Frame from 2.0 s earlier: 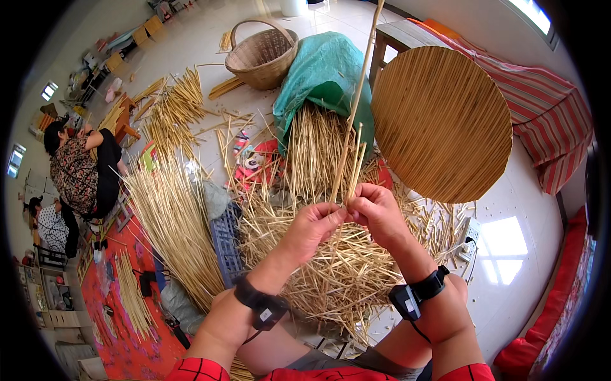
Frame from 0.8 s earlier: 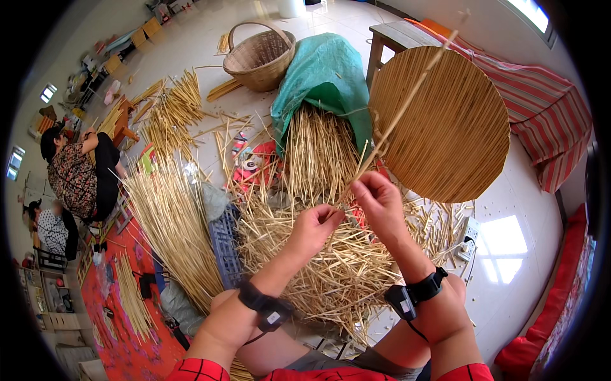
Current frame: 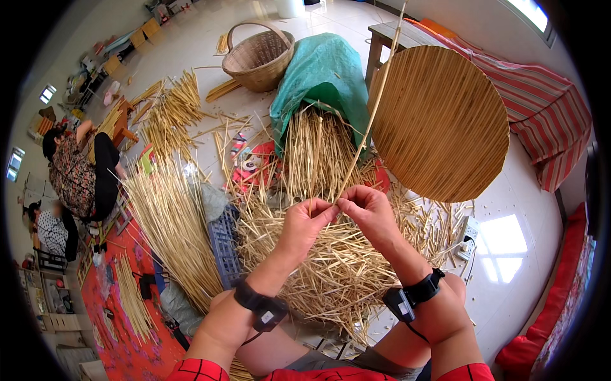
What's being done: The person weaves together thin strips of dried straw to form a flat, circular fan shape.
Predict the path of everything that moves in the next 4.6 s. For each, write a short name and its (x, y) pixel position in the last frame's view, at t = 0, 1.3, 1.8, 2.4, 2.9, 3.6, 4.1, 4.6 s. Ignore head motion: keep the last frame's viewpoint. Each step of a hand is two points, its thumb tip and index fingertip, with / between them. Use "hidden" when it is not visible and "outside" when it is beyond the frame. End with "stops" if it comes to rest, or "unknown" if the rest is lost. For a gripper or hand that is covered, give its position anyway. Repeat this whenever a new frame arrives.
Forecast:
dried straw stalk: (375, 110) (377, 110) (372, 109) (354, 112) (371, 111) (349, 125) (363, 130) (368, 132)
left hand: (336, 208)/(337, 209) (337, 209)/(336, 207) (338, 213)/(339, 214) (338, 214)/(344, 217) (348, 223)/(352, 223) (331, 202)/(334, 202) (336, 210)/(339, 211) (340, 214)/(342, 215)
right hand: (341, 201)/(341, 203) (340, 202)/(341, 205) (343, 206)/(341, 207) (347, 208)/(344, 208) (362, 176)/(357, 181) (345, 202)/(343, 199) (344, 201)/(344, 202) (346, 203)/(347, 205)

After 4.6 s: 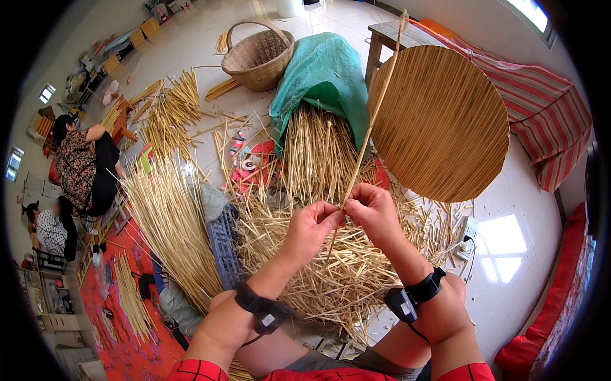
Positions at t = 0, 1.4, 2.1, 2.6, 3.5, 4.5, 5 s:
dried straw stalk: (368, 131) (354, 128) (360, 128) (358, 131) (335, 151) (356, 156) (357, 159)
left hand: (341, 214)/(343, 215) (338, 212)/(343, 213) (338, 214)/(347, 219) (339, 215)/(346, 217) (330, 203)/(333, 203) (338, 215)/(338, 216) (341, 216)/(336, 219)
right hand: (347, 202)/(348, 205) (345, 205)/(344, 207) (346, 203)/(345, 209) (353, 222)/(358, 219) (337, 212)/(336, 211) (343, 203)/(344, 205) (344, 205)/(345, 207)

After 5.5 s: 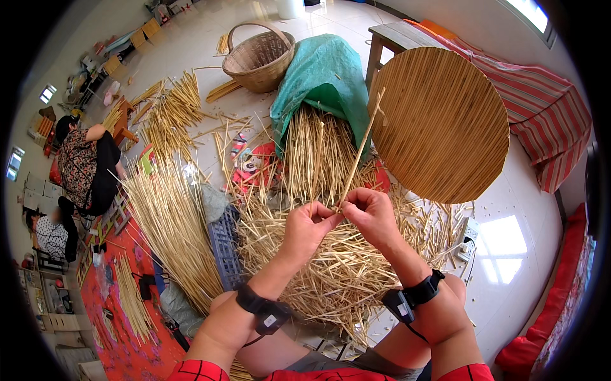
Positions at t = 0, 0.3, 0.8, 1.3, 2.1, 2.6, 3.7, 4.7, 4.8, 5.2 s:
dried straw stalk: (358, 160) (358, 160) (356, 159) (352, 162) (344, 166) (361, 164) (350, 197) (353, 197) (352, 197) (338, 199)
left hand: (341, 215)/(334, 219) (341, 217)/(336, 221) (340, 215)/(340, 217) (342, 215)/(345, 217) (342, 216)/(350, 215) (349, 221)/(353, 220) (349, 214)/(351, 213) (346, 218)/(344, 219) (346, 218)/(344, 219) (333, 204)/(333, 202)
right hand: (344, 206)/(346, 208) (345, 207)/(347, 210) (343, 206)/(343, 208) (345, 205)/(346, 209) (354, 229)/(360, 226) (359, 180)/(354, 186) (352, 194)/(352, 196) (358, 189)/(360, 191) (357, 190)/(358, 192) (341, 198)/(342, 199)

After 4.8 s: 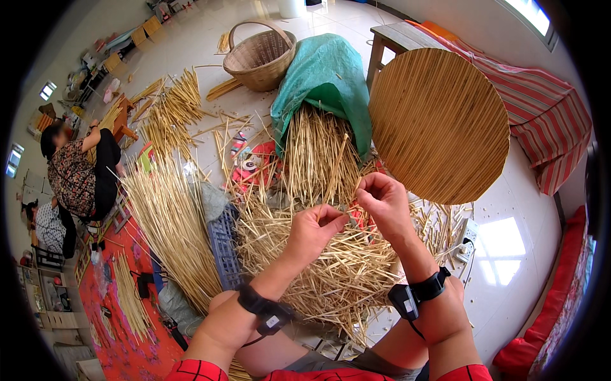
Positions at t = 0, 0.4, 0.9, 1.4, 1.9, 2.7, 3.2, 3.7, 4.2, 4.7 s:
dried straw stalk: (352, 198) (338, 200) (305, 165) (284, 158) (280, 158) (282, 159) (274, 159) (278, 158) stops
left hand: (346, 219)/(344, 220) (333, 204)/(333, 202) (324, 199)/(328, 194) (318, 191)/(322, 188) (315, 194)/(318, 192) (316, 199)/(318, 197) (314, 200)/(315, 199) (317, 198)/(319, 197) stops
right hand: (357, 191)/(358, 192) (341, 198)/(342, 199) (329, 212)/(329, 209) (343, 196)/(340, 196) (324, 215)/(327, 208) (327, 211)/(332, 209) (326, 214)/(330, 212) stops

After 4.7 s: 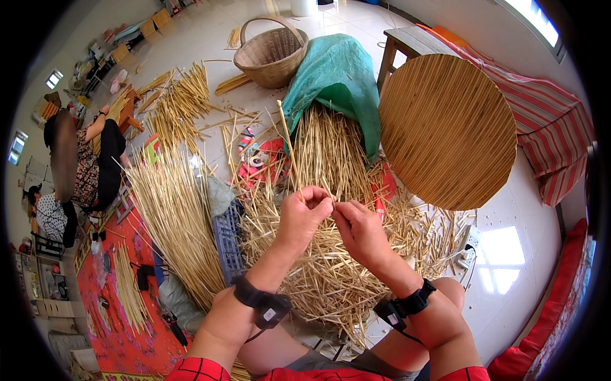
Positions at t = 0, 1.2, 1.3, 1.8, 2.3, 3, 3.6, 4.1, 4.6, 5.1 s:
dried straw stalk: (292, 156) (293, 157) (294, 158) (290, 158) (303, 161) (384, 196) (276, 174) (258, 129) (66, 191) (150, 241)
left hand: (330, 201)/(331, 200) (331, 200)/(330, 199) (331, 200)/(331, 200) (331, 201)/(332, 200) (332, 205)/(331, 208) (370, 235)/(377, 247) (280, 168)/(299, 167) (296, 171)/(310, 171) (115, 217)/(118, 213) (171, 267)/(170, 271)
right hand: (337, 215)/(337, 211) (337, 211)/(337, 211) (337, 212)/(339, 211) (337, 215)/(340, 212) (345, 207)/(341, 208) (395, 164)/(384, 165) (328, 249)/(325, 251) (334, 216)/(334, 209) (347, 216)/(349, 209) (344, 225)/(346, 216)

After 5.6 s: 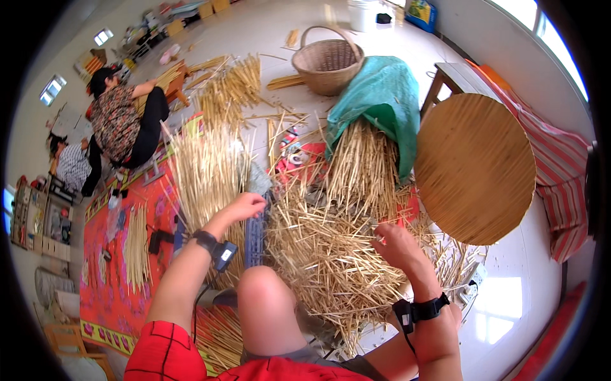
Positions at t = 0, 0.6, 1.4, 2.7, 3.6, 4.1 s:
dried straw stalk: hidden hidden (338, 180) (377, 134) (416, 160) (428, 156)
dried straw stalk: hidden hidden (333, 179) (325, 112) (328, 136) (320, 113)
left hand: (265, 205)/(266, 205) (326, 203)/(322, 200) (334, 201)/(335, 207) (371, 211)/(372, 212) (376, 228)/(376, 235) (378, 228)/(379, 233)
right hand: (375, 241)/(380, 234) (379, 262)/(387, 255) (375, 257)/(382, 253) (368, 230)/(367, 233) (390, 214)/(386, 217) (388, 218)/(387, 221)

